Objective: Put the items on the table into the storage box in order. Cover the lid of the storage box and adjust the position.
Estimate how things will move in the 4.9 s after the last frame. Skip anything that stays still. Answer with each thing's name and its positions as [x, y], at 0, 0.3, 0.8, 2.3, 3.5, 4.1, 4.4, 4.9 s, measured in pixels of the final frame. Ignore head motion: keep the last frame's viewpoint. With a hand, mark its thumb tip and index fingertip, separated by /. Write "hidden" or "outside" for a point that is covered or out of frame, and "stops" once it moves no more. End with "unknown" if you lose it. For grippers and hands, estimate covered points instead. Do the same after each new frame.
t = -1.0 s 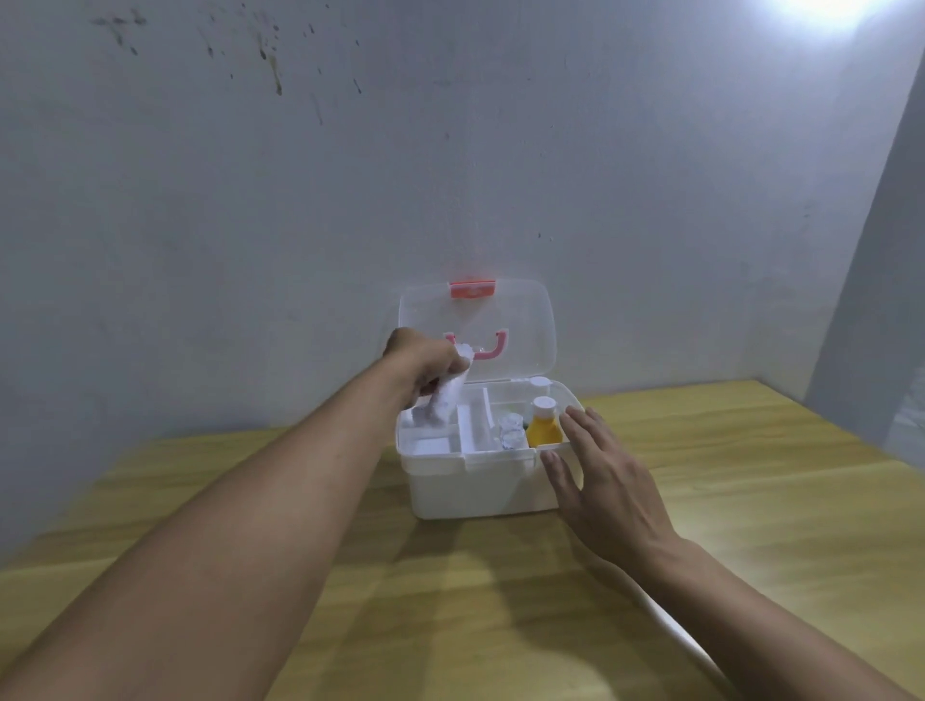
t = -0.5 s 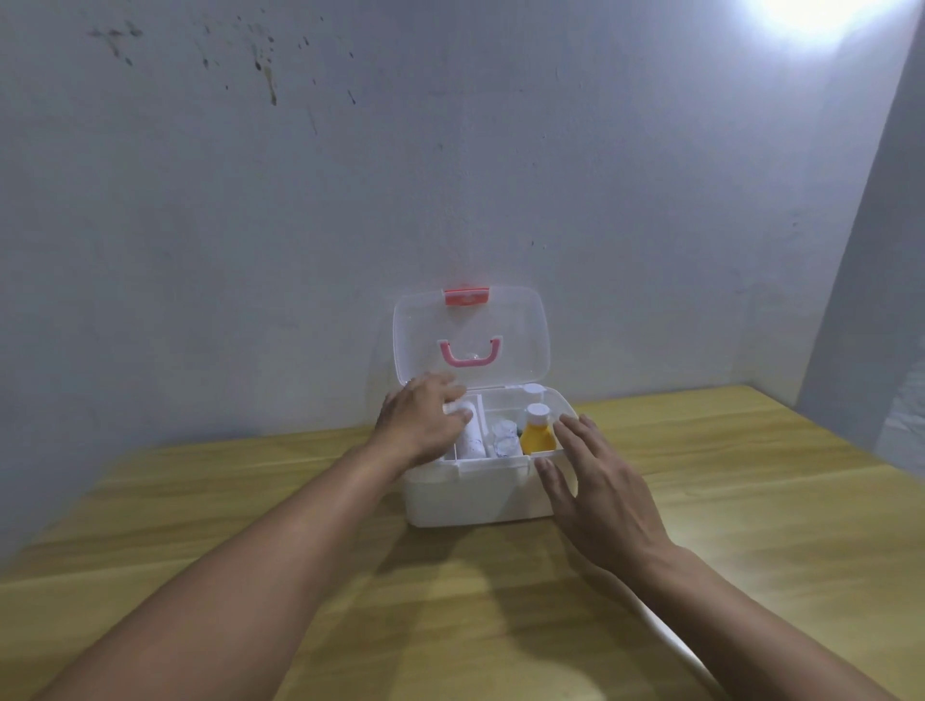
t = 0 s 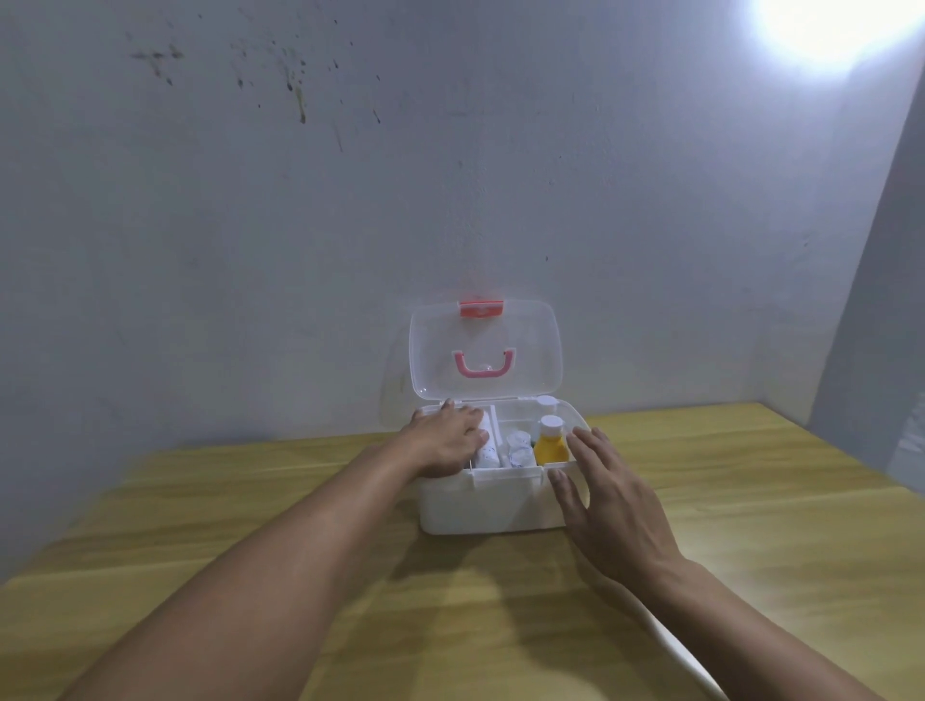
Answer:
small red-topped cups: hidden [278, 605] [278, 593] [447, 453] stops
left hand: [481, 427]/[478, 419] [420, 435]/[414, 411] [297, 640]/[313, 555] [454, 442]/[458, 429] [416, 326]/[422, 329] [421, 395]/[423, 385] [441, 430]/[439, 403] [451, 439]/[440, 406]
right hand: [555, 467]/[566, 436] [555, 471]/[568, 435] [555, 473]/[567, 442] [555, 473]/[566, 440] [551, 476]/[565, 422] [583, 420]/[592, 413] [533, 436]/[532, 405] [525, 477]/[525, 419]

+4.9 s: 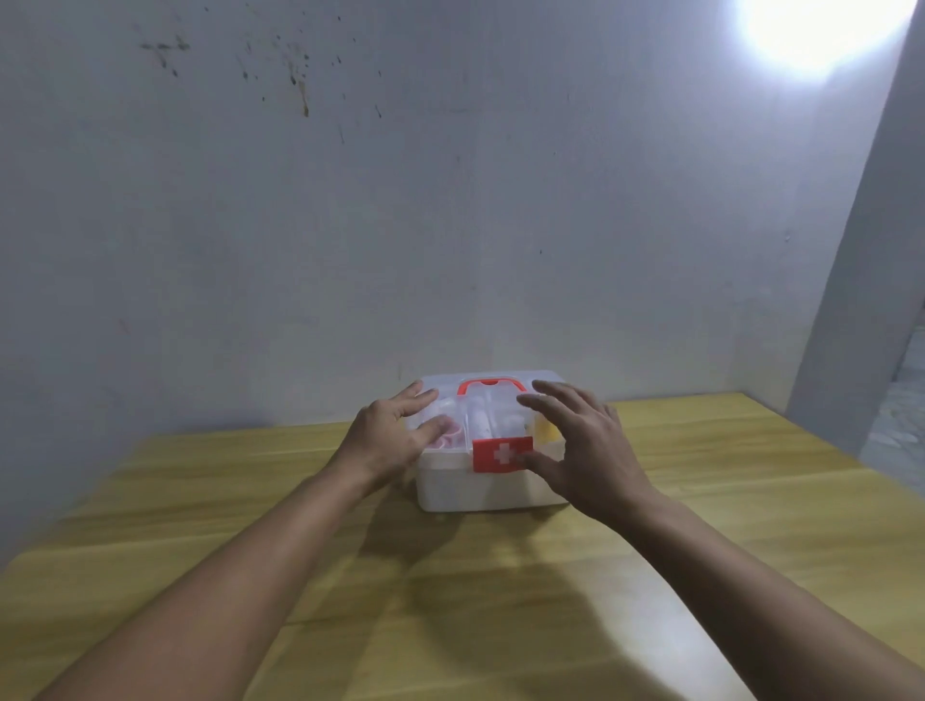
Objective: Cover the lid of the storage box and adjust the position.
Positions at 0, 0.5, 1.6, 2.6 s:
white first-aid box with clear hinged lid: [493, 451] [492, 449] [487, 406] [482, 402]
left hand: [449, 420]/[438, 390] [461, 436]/[438, 389] [459, 396]/[435, 353] [450, 387]/[428, 354]
right hand: [519, 456]/[520, 401] [517, 466]/[519, 399] [533, 396]/[509, 354] [541, 417]/[509, 352]

